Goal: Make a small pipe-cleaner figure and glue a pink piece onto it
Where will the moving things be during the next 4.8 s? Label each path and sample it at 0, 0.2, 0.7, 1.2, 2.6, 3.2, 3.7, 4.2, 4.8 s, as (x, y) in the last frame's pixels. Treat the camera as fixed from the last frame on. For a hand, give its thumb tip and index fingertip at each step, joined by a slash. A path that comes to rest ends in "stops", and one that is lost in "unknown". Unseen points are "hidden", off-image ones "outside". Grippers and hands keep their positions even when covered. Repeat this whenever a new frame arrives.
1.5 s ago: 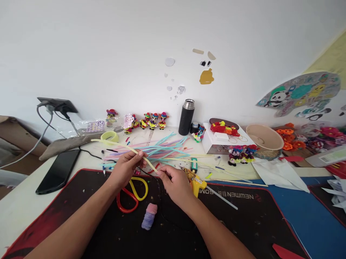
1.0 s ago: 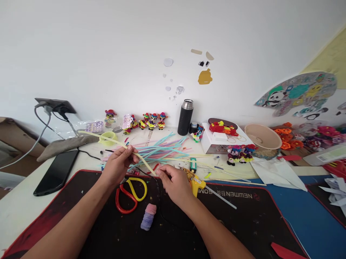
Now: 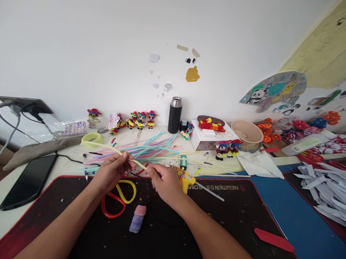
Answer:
pale yellow pipe cleaner: (116, 150) (115, 150) (114, 150) (110, 149) (105, 168) (94, 199) (79, 214) (82, 209) (85, 209)
left hand: (130, 154)/(133, 159) (130, 153)/(132, 157) (127, 151)/(129, 155) (125, 150)/(129, 154) (135, 165)/(138, 163) (136, 183)/(143, 183) (142, 174)/(143, 181) (137, 167)/(136, 174) (139, 169)/(137, 176)
right hand: (147, 167)/(144, 174) (147, 168)/(145, 173) (148, 169)/(145, 172) (150, 167)/(148, 172) (150, 166)/(150, 172) (147, 172)/(145, 178) (145, 173)/(144, 177) (148, 199)/(149, 207) (176, 207)/(177, 209)

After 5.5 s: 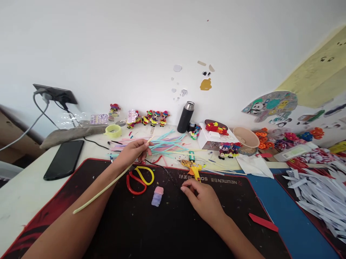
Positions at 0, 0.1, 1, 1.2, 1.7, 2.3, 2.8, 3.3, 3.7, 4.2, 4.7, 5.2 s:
pale yellow pipe cleaner: (118, 178) (116, 176) (111, 175) (109, 174) (101, 171) (115, 182) (123, 188) (127, 208) (117, 211) (130, 199) (134, 195) (131, 187)
red and yellow scissors: (137, 177) (137, 177) (130, 180) (127, 181) (146, 178) (168, 169) (174, 183) (192, 190) (191, 190) (191, 192) (192, 193) (183, 192)
left hand: (152, 143)/(152, 148) (148, 140)/(149, 143) (142, 137)/(144, 140) (139, 135)/(142, 138) (128, 129)/(132, 130) (155, 151)/(158, 156) (166, 163)/(168, 169) (177, 193)/(170, 202) (168, 192)/(162, 200) (174, 177)/(172, 184) (171, 168)/(168, 175) (166, 157)/(166, 164)
right hand: (183, 186)/(182, 188) (173, 190)/(172, 189) (134, 188)/(132, 181) (132, 191)/(128, 184) (148, 185)/(149, 181) (171, 176)/(166, 171) (176, 174)/(164, 176) (196, 179)/(180, 179) (195, 179)/(179, 179) (196, 182)/(178, 180) (196, 183)/(180, 181) (193, 187)/(170, 184)

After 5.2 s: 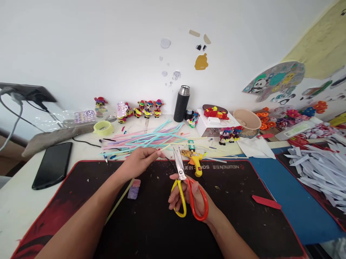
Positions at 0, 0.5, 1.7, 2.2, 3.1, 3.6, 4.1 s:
red and yellow scissors: (185, 187) (176, 182) (171, 180) stops
left hand: (163, 152)/(164, 158) (159, 152)/(160, 160) (156, 155)/(154, 164) (156, 155)/(154, 164) (155, 156)/(154, 166) (156, 157)/(154, 166) (159, 154)/(151, 164)
right hand: (195, 181)/(170, 178) (169, 176)/(164, 175) (161, 175)/(159, 172) (160, 176)/(158, 173) (161, 175)/(158, 173) stops

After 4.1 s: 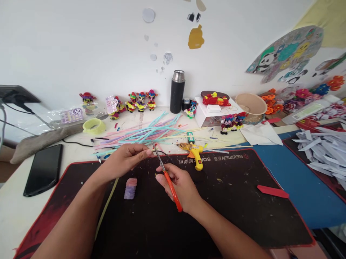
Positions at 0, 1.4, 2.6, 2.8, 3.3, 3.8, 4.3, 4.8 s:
pale yellow pipe cleaner: (115, 187) (103, 189) (101, 194) (105, 192) (149, 160) (114, 192) (110, 200) (106, 203)
red and yellow scissors: (168, 177) (170, 188) (163, 193) (167, 188) (171, 183) (170, 173) (170, 170) (167, 169)
left hand: (153, 151)/(146, 163) (144, 158)/(142, 165) (151, 160)/(141, 169) (147, 157)/(141, 164) (152, 161)/(150, 159) (153, 158)/(151, 161) (156, 165)/(154, 167) (155, 166)/(155, 168)
right hand: (156, 175)/(155, 173) (158, 182)/(158, 186) (150, 185)/(152, 191) (154, 181)/(155, 186) (161, 175)/(159, 178) (158, 168)/(161, 168) (156, 164)/(161, 165) (154, 165)/(159, 168)

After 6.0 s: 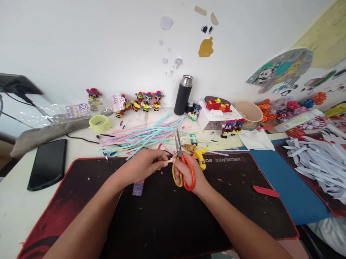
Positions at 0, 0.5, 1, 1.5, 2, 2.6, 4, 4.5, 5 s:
pale yellow pipe cleaner: (121, 194) (122, 193) (121, 194) (123, 195) (127, 189) (127, 189) (126, 191) stops

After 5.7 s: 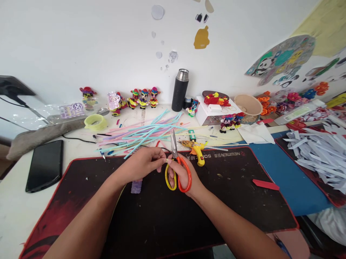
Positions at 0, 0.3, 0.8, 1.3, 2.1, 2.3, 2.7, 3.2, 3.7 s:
pale yellow pipe cleaner: (122, 191) (122, 191) (117, 191) (118, 191) (117, 191) (117, 188) (116, 187) (119, 184) (123, 182)
red and yellow scissors: (177, 165) (176, 166) (175, 166) (175, 166) (176, 165) (177, 165) (173, 165) (174, 169) (170, 173)
left hand: (167, 160)/(164, 166) (168, 161)/(164, 166) (163, 166)/(162, 169) (163, 164)/(163, 168) (159, 164)/(158, 167) (156, 156)/(154, 159) (155, 155)/(154, 158) (154, 149)/(153, 152) (152, 143)/(149, 147)
right hand: (166, 159)/(168, 161) (165, 160)/(168, 164) (166, 161)/(168, 165) (164, 162)/(167, 164) (166, 161)/(169, 164) (165, 161)/(169, 164) (161, 161)/(165, 164) (165, 163)/(164, 167) (164, 165)/(159, 170)

